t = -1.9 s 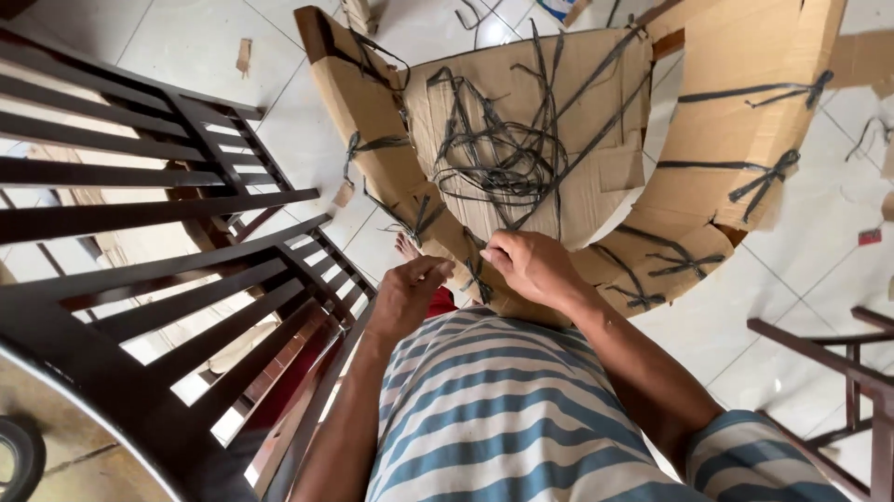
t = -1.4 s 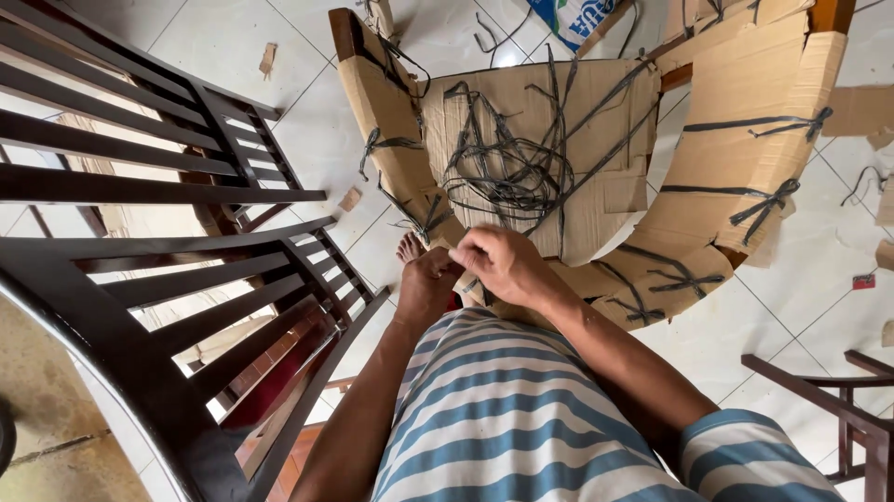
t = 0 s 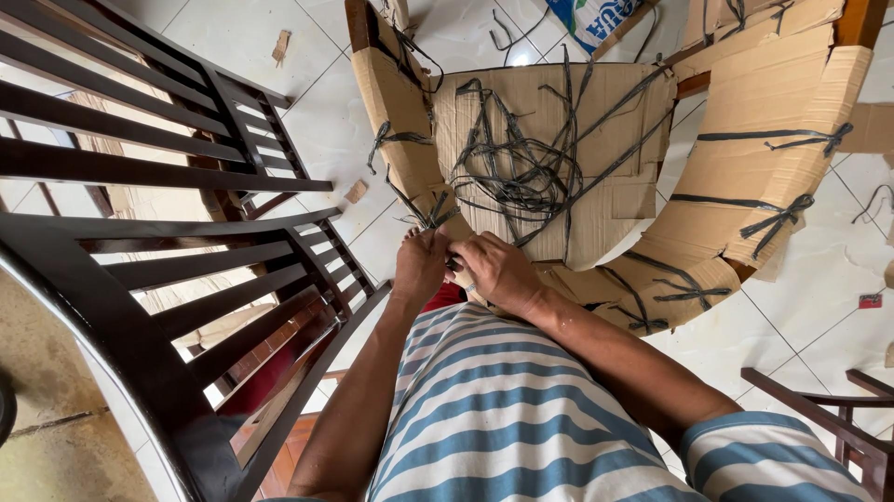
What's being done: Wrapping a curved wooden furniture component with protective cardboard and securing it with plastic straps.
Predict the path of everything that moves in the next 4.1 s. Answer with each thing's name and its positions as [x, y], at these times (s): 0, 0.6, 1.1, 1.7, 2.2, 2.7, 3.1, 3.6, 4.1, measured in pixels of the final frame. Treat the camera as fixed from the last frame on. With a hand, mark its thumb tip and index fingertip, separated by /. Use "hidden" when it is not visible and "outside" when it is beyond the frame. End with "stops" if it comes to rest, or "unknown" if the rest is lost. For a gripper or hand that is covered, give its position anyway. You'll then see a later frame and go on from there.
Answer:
black plastic strap: [453, 261] [461, 253] [461, 252] [468, 254] [457, 252] [468, 241] [465, 237] stops
left hand: [447, 230]/[456, 253] [458, 263]/[449, 251] [462, 260]/[456, 267] [456, 258]/[455, 264] [434, 275]/[430, 283] [476, 245]/[472, 232] [466, 242]/[467, 226] [461, 249]/[469, 234] [457, 238]/[464, 234]
right hand: [461, 260]/[456, 251] [463, 251]/[468, 263] [459, 248]/[471, 250] [470, 237]/[475, 251] [479, 239]/[487, 243] [479, 241]/[486, 250] [476, 236]/[482, 246] [469, 230]/[473, 240] [474, 234]/[474, 238]

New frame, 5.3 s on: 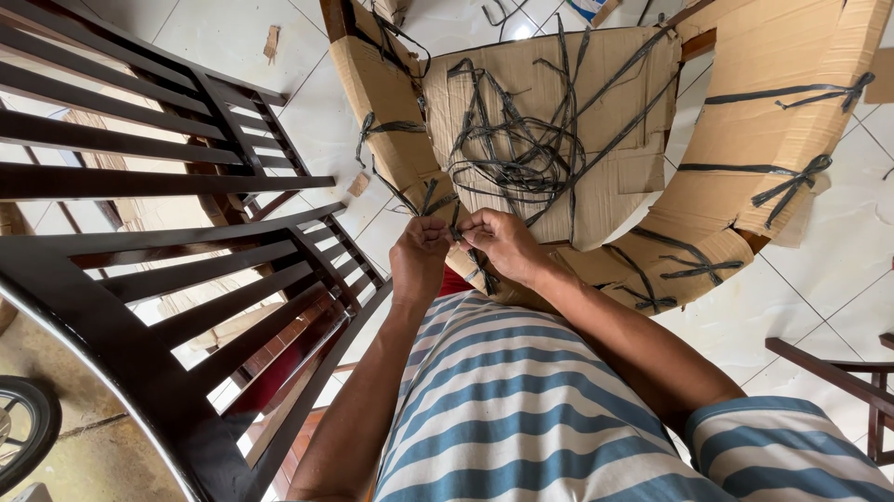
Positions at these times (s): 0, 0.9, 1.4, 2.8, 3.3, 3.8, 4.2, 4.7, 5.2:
black plastic strap: hidden hidden hidden hidden hidden hidden [536, 168] [557, 120] [582, 77]
left hand: [442, 240]/[443, 224] [451, 243]/[440, 233] [449, 245]/[431, 231] [439, 265]/[434, 251] [420, 207]/[391, 184] [399, 127]/[356, 91] [398, 124]/[355, 87] [415, 119]/[361, 78] [410, 132]/[358, 83]
right hand: [466, 237]/[459, 230] [466, 239]/[460, 243] [463, 237]/[454, 238] [460, 206]/[461, 229] [507, 200]/[499, 213] [554, 180]/[555, 177] [540, 161]/[547, 158] [574, 121]/[566, 113] [605, 117]/[599, 85]

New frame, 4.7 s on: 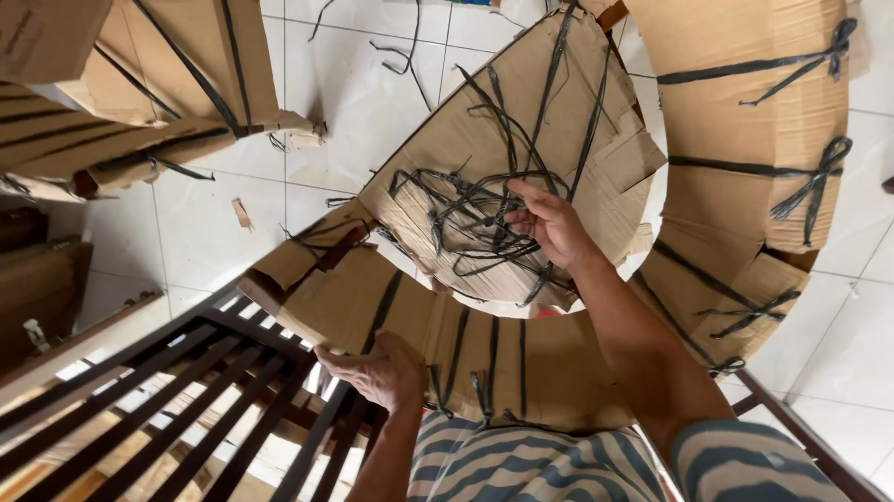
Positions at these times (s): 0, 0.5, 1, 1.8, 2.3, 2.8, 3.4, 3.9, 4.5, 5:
black plastic strap: [511, 204] [504, 250] [446, 355] [457, 374] [468, 371] [559, 394] [524, 339] [381, 323] [354, 317] [387, 254]
left hand: [381, 339]/[314, 345] [382, 375]/[315, 344] [435, 363]/[437, 340] [376, 332]/[396, 349] [451, 396]/[449, 350] [478, 416]/[475, 362] [346, 341]/[361, 348] [355, 336]/[357, 349] [316, 316]/[331, 331] [273, 322]/[281, 342]
right hand: [527, 202]/[516, 185] [550, 288]/[525, 246] [516, 402]/[489, 347] [517, 328]/[490, 333] [468, 380]/[458, 398] [682, 318]/[656, 328] [751, 300]/[758, 286] [408, 322]/[407, 323] [383, 311]/[376, 322] [430, 242]/[434, 245]

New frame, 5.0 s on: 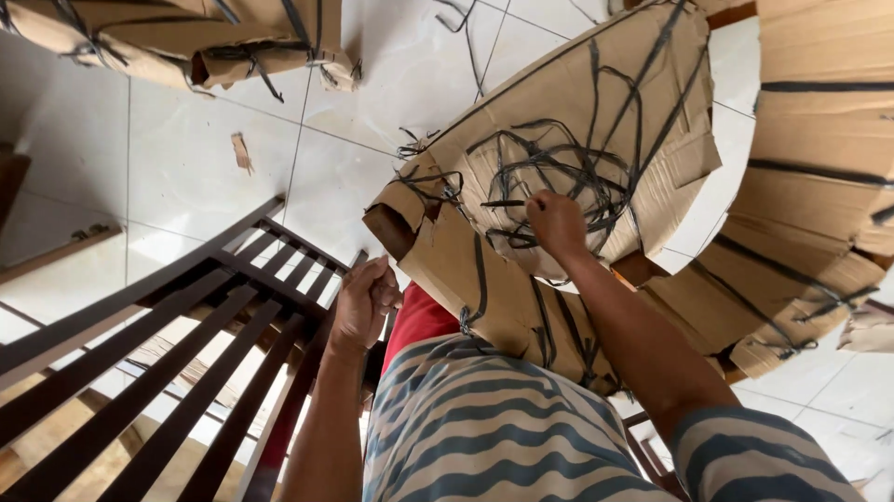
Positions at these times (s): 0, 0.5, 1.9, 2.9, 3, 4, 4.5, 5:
black plastic strap: [503, 205] [440, 204] [444, 225] [430, 226] [423, 225] [428, 268] [387, 284] [423, 263]
left hand: [387, 261]/[396, 283] [406, 242]/[419, 248] [416, 221]/[429, 226] [398, 218]/[416, 231] [393, 225]/[410, 236] [425, 273]/[428, 273] [424, 269]/[434, 290] [412, 257]/[420, 280]
right hand: [530, 201]/[528, 205] [457, 209]/[454, 218] [522, 238]/[527, 247] [476, 207]/[486, 215] [477, 203]/[486, 211] [455, 294]/[466, 308] [401, 287]/[392, 267] [451, 260]/[434, 250]

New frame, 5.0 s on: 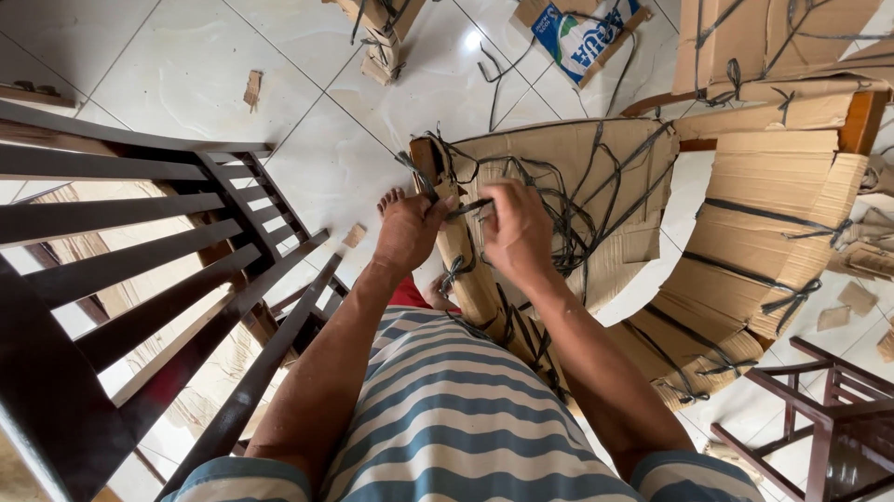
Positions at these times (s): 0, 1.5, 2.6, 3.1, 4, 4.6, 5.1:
black plastic strap: [461, 208] [439, 227] [440, 225] [446, 224] [440, 231] [463, 224] [464, 202]
left hand: [455, 198]/[446, 227] [432, 243]/[429, 228] [434, 236]/[430, 240] [452, 237]/[442, 230] [418, 248]/[416, 254] [448, 225]/[456, 210] [455, 221]/[461, 215]
right hand: [486, 213]/[479, 197] [443, 222]/[440, 230] [454, 221]/[453, 235] [455, 219]/[452, 237] [472, 214]/[477, 225] [491, 221]/[492, 236] [479, 194]/[472, 177]

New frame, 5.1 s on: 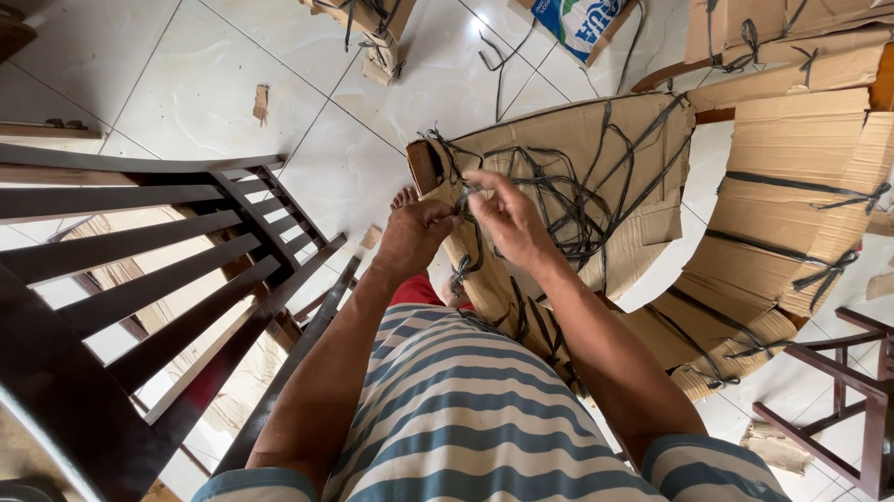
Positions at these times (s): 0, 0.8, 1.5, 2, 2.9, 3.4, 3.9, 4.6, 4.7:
black plastic strap: [462, 205] [463, 211] [439, 201] [433, 205] [440, 209] [446, 220] [444, 216] [454, 210] [452, 207]
left hand: [456, 224]/[461, 218] [443, 225]/[447, 213] [441, 218]/[441, 226] [442, 210]/[443, 227] [445, 211]/[449, 223] [438, 226]/[442, 215] [436, 229]/[438, 218] stops
right hand: [475, 198]/[467, 181] [488, 180]/[474, 198] [453, 206]/[445, 196] [451, 221]/[451, 218] [447, 233]/[450, 231] [455, 228]/[447, 226] [453, 228]/[446, 225] [452, 221]/[448, 215] [446, 215]/[444, 215]

